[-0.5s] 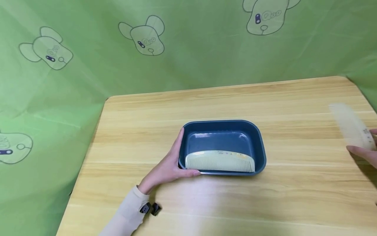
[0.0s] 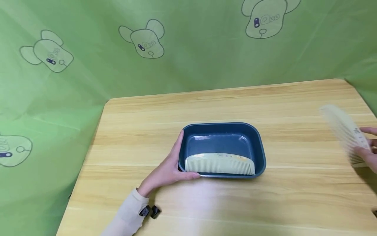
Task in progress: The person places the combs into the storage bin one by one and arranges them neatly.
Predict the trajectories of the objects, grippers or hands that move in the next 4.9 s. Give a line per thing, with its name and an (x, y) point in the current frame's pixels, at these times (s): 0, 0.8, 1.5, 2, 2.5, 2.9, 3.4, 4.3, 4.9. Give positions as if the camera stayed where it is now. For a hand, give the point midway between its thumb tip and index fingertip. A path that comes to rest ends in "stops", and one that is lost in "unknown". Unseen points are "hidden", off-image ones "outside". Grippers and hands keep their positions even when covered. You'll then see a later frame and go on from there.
pale cream plastic comb: hidden (317, 135) (290, 133) (275, 133) (255, 141) (244, 148) (232, 153) (221, 163) (220, 164)

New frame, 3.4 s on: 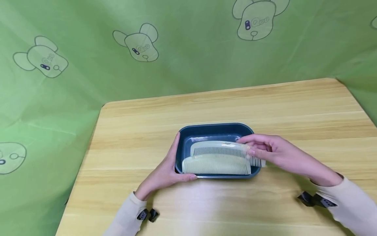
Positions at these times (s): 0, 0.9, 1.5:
pale cream plastic comb: (228, 152) (217, 163) (216, 164)
right hand: (251, 146) (238, 154) (237, 156)

